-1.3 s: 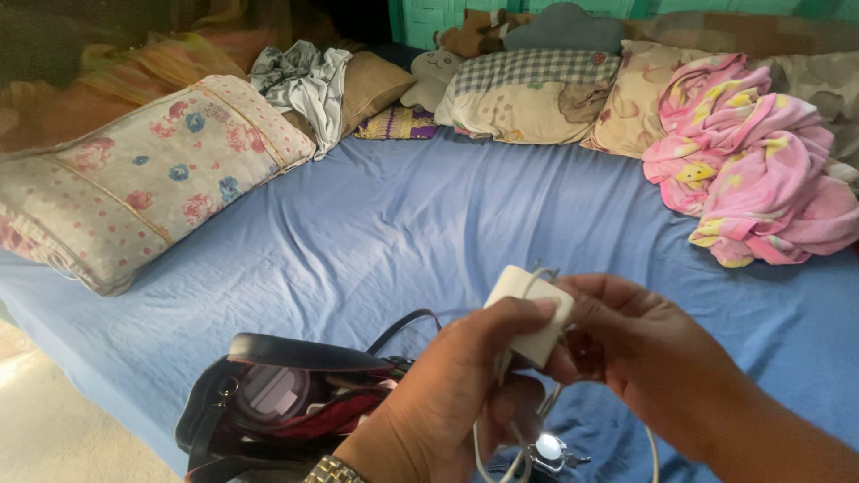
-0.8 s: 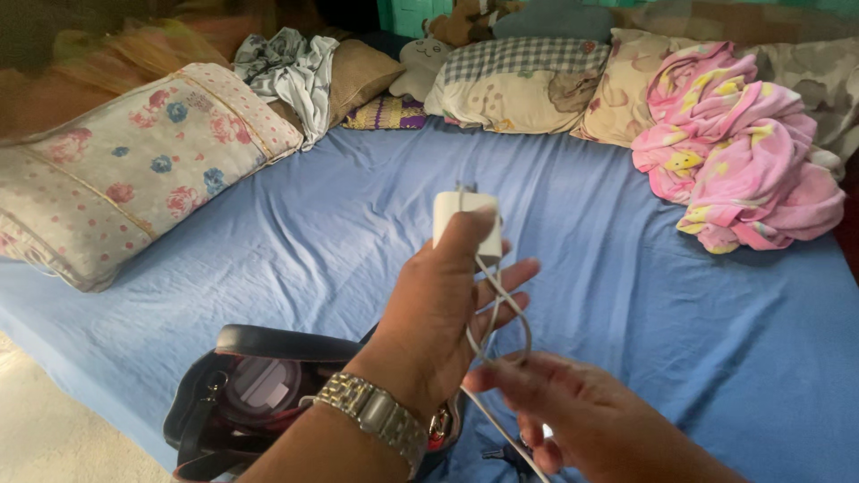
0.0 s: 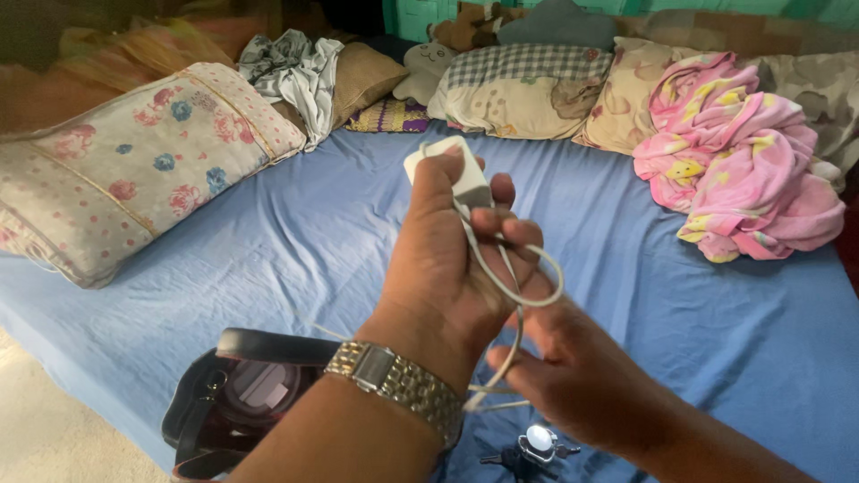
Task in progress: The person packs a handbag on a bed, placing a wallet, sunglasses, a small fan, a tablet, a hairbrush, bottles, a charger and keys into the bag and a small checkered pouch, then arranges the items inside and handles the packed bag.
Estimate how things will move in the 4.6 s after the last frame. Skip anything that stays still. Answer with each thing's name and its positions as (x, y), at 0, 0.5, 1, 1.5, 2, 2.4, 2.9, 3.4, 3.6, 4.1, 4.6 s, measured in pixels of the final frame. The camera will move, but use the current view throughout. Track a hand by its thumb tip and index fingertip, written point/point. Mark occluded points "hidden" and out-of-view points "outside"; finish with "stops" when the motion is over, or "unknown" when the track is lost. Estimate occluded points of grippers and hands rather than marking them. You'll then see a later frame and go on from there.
white charger with cable: (447, 174) (395, 159) (548, 243) (535, 198) (439, 179) (526, 261) (491, 278) (460, 359) (474, 394) (372, 356) (374, 351)
black handbag with red lining: (268, 400) (268, 400) (268, 400) (268, 400) (268, 400) (268, 400) (268, 400) (268, 400) (268, 400) (341, 415) (337, 391)
left hand: (453, 148)/(481, 174) (443, 152)/(427, 172) (596, 277)/(574, 281) (570, 215)/(578, 211) (491, 176)/(475, 186) (556, 281)/(549, 290) (492, 284)/(510, 291) (501, 390)/(446, 352) (420, 396)/(433, 383) (363, 437)/(374, 407) (349, 422)/(357, 419)
right hand: (495, 352)/(482, 299) (593, 405)/(576, 410) (608, 181)/(603, 208) (576, 220)/(556, 233) (504, 386)/(482, 405) (582, 211)/(582, 225) (530, 242)/(502, 262) (469, 358)/(438, 384) (477, 384)/(462, 418) (368, 372)/(380, 381) (381, 384)/(369, 336)

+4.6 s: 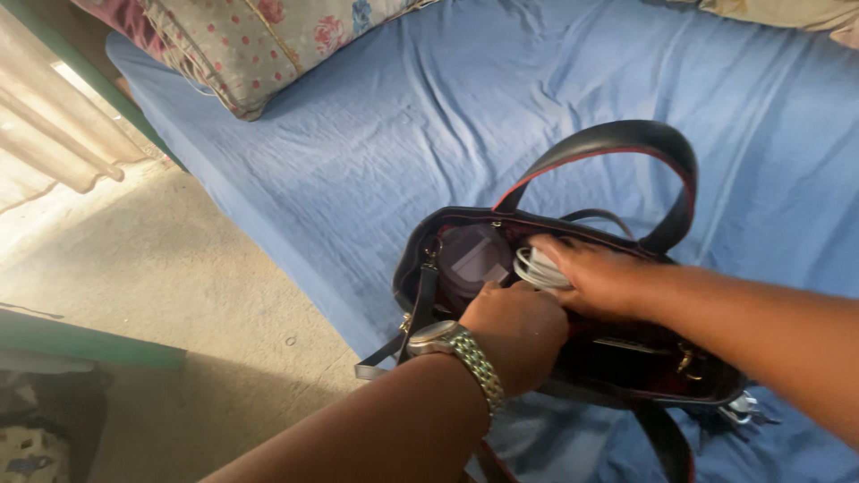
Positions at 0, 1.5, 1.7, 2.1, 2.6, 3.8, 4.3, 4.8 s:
white charger with cable: (542, 267) hidden hidden hidden hidden hidden (558, 281) hidden
black handbag with red lining: (570, 319) (565, 331) (561, 337) (562, 340) (573, 329) (586, 313) (564, 334) (574, 333)
bunch of keys with silver keychain: (733, 411) (733, 411) (733, 411) (733, 411) (720, 401) (764, 438) (576, 326) (531, 318)
left hand: (539, 346)/(541, 342) (556, 326)/(558, 320) (541, 316)/(537, 315) (569, 329)/(544, 318) (544, 313)/(530, 310) (558, 327)/(537, 330) (511, 296)/(509, 292) (528, 268)/(516, 278)
right hand: (550, 305)/(534, 247) (593, 318)/(588, 308) (619, 337)/(598, 317) (611, 330)/(594, 301) (729, 403)/(737, 370) (767, 438)/(749, 424) (591, 352)/(586, 353) (554, 325)/(530, 308)

